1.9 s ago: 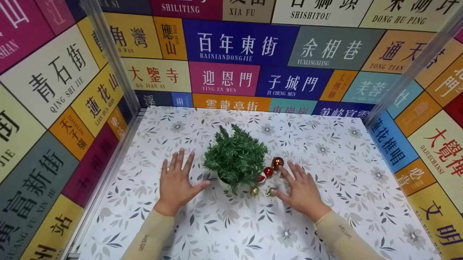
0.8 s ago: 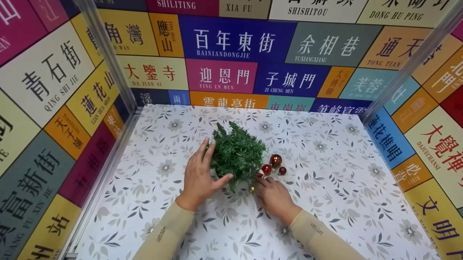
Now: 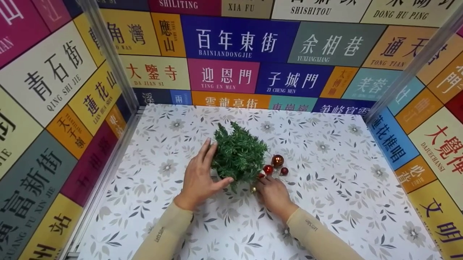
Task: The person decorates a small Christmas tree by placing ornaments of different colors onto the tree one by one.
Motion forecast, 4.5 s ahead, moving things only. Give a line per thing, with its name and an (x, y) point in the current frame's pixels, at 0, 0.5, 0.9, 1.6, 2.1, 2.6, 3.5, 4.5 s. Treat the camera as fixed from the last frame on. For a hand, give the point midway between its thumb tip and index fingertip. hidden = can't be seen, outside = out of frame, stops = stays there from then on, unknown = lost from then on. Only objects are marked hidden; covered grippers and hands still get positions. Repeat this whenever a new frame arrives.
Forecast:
small shiny gold ball ornament: (254, 189) (254, 189) (254, 189) (256, 192) (257, 191) (257, 192) (248, 191) (243, 193)
left hand: (228, 157) (228, 158) (228, 158) (228, 158) (227, 158) (227, 157) (227, 162) (241, 189)
right hand: (260, 184) (261, 183) (261, 184) (263, 189) (264, 188) (263, 188) (254, 187) (249, 189)

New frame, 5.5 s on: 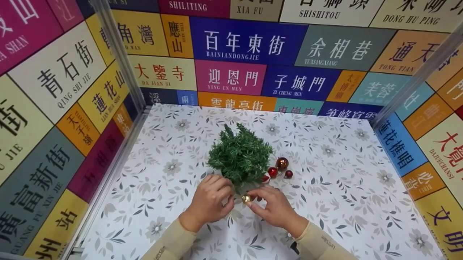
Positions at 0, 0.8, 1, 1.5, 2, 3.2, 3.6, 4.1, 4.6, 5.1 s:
small shiny gold ball ornament: (246, 199) (238, 198) (236, 200) (240, 200) (240, 201) (238, 198) stops
left hand: (236, 192) (238, 189) (237, 189) (240, 189) (242, 191) (236, 188) (235, 185) stops
right hand: (252, 195) (248, 191) (247, 190) (245, 192) (245, 192) (248, 189) (247, 186) (247, 184) (248, 183) (245, 187)

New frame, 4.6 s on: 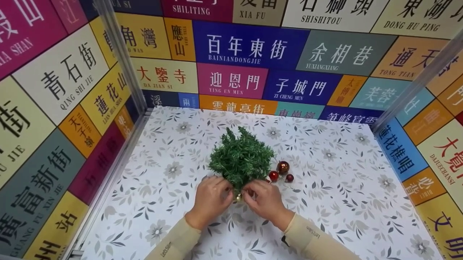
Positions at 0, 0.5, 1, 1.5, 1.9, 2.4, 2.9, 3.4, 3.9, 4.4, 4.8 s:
left hand: (235, 185) (233, 187) (235, 189) (236, 188) (237, 189) (238, 189) (237, 189) (233, 184) (235, 175) stops
right hand: (249, 187) (246, 190) (247, 193) (248, 192) (248, 192) (253, 190) (256, 189) (262, 187) (282, 182) (299, 181) (290, 187)

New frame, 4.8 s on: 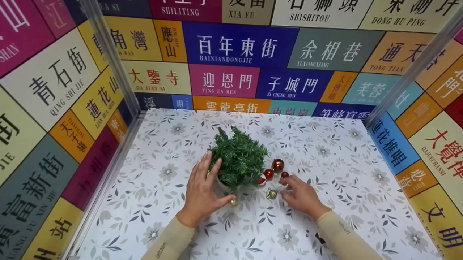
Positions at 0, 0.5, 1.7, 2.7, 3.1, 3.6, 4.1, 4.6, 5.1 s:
small textured gold ball ornament: (272, 194) (271, 194) (271, 194) (271, 193) (272, 193) (268, 188) (261, 186) (255, 183) (252, 183)
right hand: (285, 184) (276, 190) (275, 190) (276, 191) (276, 189) (273, 184) (266, 182) (261, 181) (257, 180)

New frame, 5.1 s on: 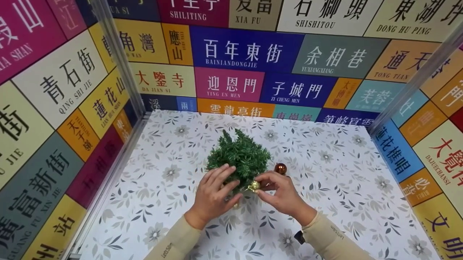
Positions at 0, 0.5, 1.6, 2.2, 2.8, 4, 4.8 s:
small textured gold ball ornament: (255, 186) (253, 187) (247, 187) (242, 188) hidden (248, 180) (247, 179)
left hand: (244, 185) (242, 183) (243, 177) (242, 177) (247, 179) (244, 171) (245, 166)
right hand: (260, 183) (259, 184) (254, 185) (254, 182) (249, 184) (258, 174) (256, 171)

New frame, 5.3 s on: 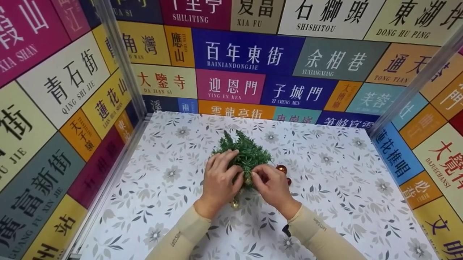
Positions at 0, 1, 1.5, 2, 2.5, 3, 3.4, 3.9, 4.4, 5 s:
small textured gold ball ornament: (247, 180) (246, 181) (248, 182) hidden hidden hidden hidden hidden (235, 183) (235, 183)
left hand: (245, 167) (243, 169) (247, 163) (247, 162) (246, 162) (246, 162) (246, 161) (242, 162) (239, 161) (235, 159)
right hand: (257, 170) (255, 172) (261, 171) (287, 177) (298, 177) (292, 177) stops

